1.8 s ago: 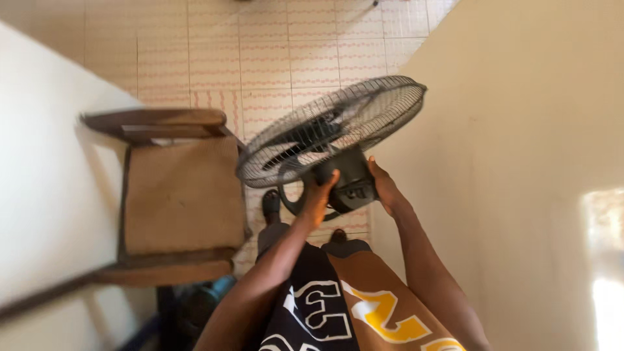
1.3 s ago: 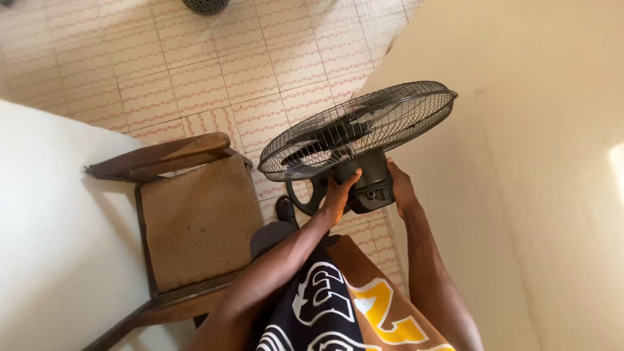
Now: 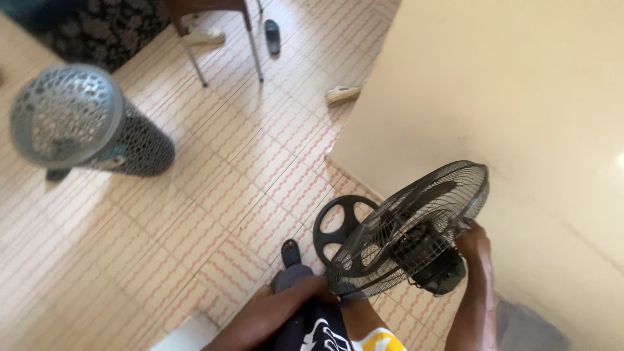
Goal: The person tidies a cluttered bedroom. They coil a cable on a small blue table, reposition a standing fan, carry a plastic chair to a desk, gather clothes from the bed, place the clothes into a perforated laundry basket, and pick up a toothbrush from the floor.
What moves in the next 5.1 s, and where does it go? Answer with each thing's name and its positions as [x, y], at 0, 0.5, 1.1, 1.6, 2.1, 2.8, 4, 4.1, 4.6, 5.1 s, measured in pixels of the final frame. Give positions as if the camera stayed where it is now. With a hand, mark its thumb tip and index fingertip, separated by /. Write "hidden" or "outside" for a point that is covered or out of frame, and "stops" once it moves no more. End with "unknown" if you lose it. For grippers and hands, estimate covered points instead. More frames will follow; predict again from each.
black standing fan: [405, 244] [392, 238] [334, 176] hidden hidden hidden hidden hidden hidden hidden
brown plastic chair: [215, 15] [215, 15] [215, 15] [215, 15] [215, 15] [222, 13] outside outside outside outside
left hand: [338, 298]/[334, 286] [276, 233]/[271, 229] [208, 190]/[204, 191] [218, 136]/[218, 142] [206, 24]/[215, 37] outside/[185, 9] outside outside outside outside
right hand: [455, 225]/[462, 218] [455, 215]/[465, 212] [387, 81]/[386, 82] [299, 50]/[293, 53] [257, 13]/[259, 25] outside outside outside outside outside

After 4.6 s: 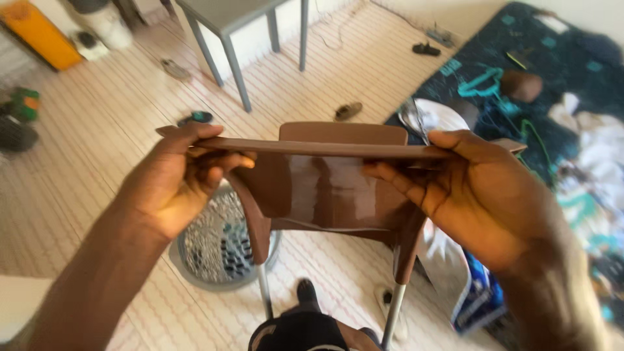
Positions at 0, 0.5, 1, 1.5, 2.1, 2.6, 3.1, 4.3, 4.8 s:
brown plastic chair: [336, 175] [297, 19] [294, 9] [288, 27] [286, 9] [254, 6] outside outside outside
left hand: [216, 129]/[215, 137] outside/[202, 7] [254, 2]/[255, 9] [266, 24]/[265, 29] [268, 29]/[268, 33] [244, 28]/[246, 32] [231, 19]/[232, 24] [239, 18]/[240, 25] [282, 22]/[282, 31]
right hand: [445, 133]/[425, 147] outside outside [329, 12]/[329, 14] outside [283, 7]/[281, 11] [270, 4]/[271, 12] [275, 1]/[277, 8] [325, 26]/[326, 34]

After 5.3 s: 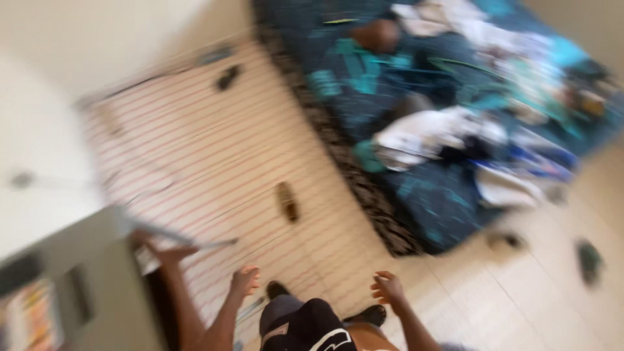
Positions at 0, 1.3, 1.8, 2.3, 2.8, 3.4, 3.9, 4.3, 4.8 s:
left hand: [262, 263]/[261, 263] [523, 174]/[513, 173] [577, 137]/[564, 136] [597, 107]/[586, 110] [586, 75]/[576, 78] [524, 42]/[517, 47] [486, 36]/[480, 40] [491, 47]/[488, 47] [498, 20]/[495, 24]
right hand: [373, 272]/[373, 269] [593, 228]/[586, 230] outside outside outside [556, 26]/[552, 31] [510, 40]/[507, 43] [489, 50]/[493, 59] [489, 43]/[496, 47]

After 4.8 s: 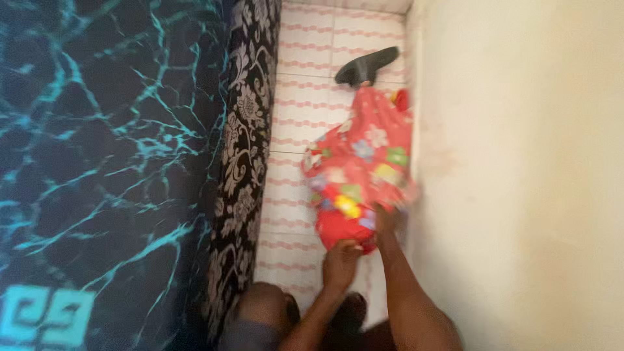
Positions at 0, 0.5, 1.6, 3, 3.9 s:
pink floral cloth: [359, 171] [473, 241] outside hidden hidden
left hand: [357, 247]/[353, 243] [337, 234]/[329, 232] outside/[563, 331] outside outside
right hand: [369, 206]/[389, 202] [424, 179]/[424, 148] outside outside outside

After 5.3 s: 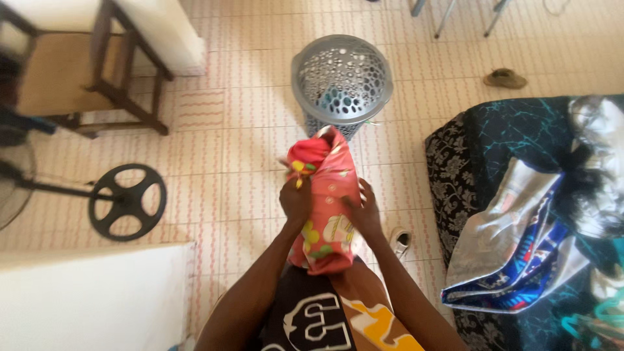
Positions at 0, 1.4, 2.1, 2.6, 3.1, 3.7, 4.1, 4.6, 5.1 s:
pink floral cloth: [324, 203] [369, 157] [348, 112] [317, 102] [323, 119] stops
gray perforated laundry basket: [339, 96] [339, 96] [339, 96] [339, 96] [339, 96] [339, 96] [339, 125] [334, 125] [299, 118]
round gray perforated basket lid: [342, 78] [322, 102] [268, 78] [263, 82] [294, 77] [340, 94] [342, 107] [339, 104] [303, 92]
left hand: [307, 175]/[306, 181] [325, 100]/[326, 90] [267, 71]/[266, 68] [259, 81]/[255, 78] [299, 63]/[297, 58] [337, 73]/[335, 67] [301, 107]/[296, 113] [299, 94]/[298, 101] [266, 84]/[263, 102]
right hand: [347, 199]/[358, 180] [369, 126]/[378, 133] [357, 92]/[362, 93] [321, 82]/[325, 81] [353, 72]/[345, 75] [386, 111]/[388, 114] [393, 113]/[395, 116] [385, 112]/[385, 120] [352, 98]/[355, 99]

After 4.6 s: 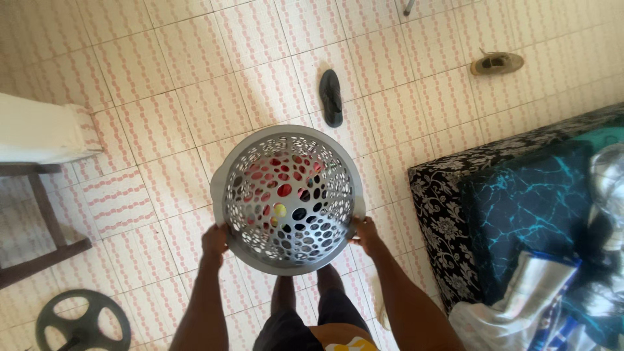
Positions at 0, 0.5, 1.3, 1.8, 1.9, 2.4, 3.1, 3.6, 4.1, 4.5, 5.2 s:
gray perforated laundry basket: [290, 201] [241, 193] [214, 198] [214, 198] [214, 198] [214, 198] [214, 198] [214, 198] hidden hidden hidden
round gray perforated basket lid: [288, 200] [233, 189] [197, 186] [197, 186] [197, 186] [197, 186] [197, 186] [197, 186] hidden hidden hidden
green and white toothbrush: hidden [340, 154] [340, 154] [340, 154] [347, 164] [344, 148] [374, 166] [390, 90] [357, 60] outside outside
left hand: [225, 222]/[228, 223] [170, 226]/[178, 234] [336, 167]/[331, 158] [359, 151]/[354, 144] [361, 150]/[355, 143] [363, 134]/[363, 134] [403, 156]/[394, 139] [281, 95]/[305, 96] outside outside outside
right hand: [354, 215]/[355, 217] [305, 190]/[310, 183] [353, 198]/[357, 195] [389, 140]/[386, 141] [388, 137]/[388, 138] [392, 128]/[390, 125] [435, 189]/[427, 201] [408, 107]/[393, 116] [375, 4]/[383, 14] outside outside

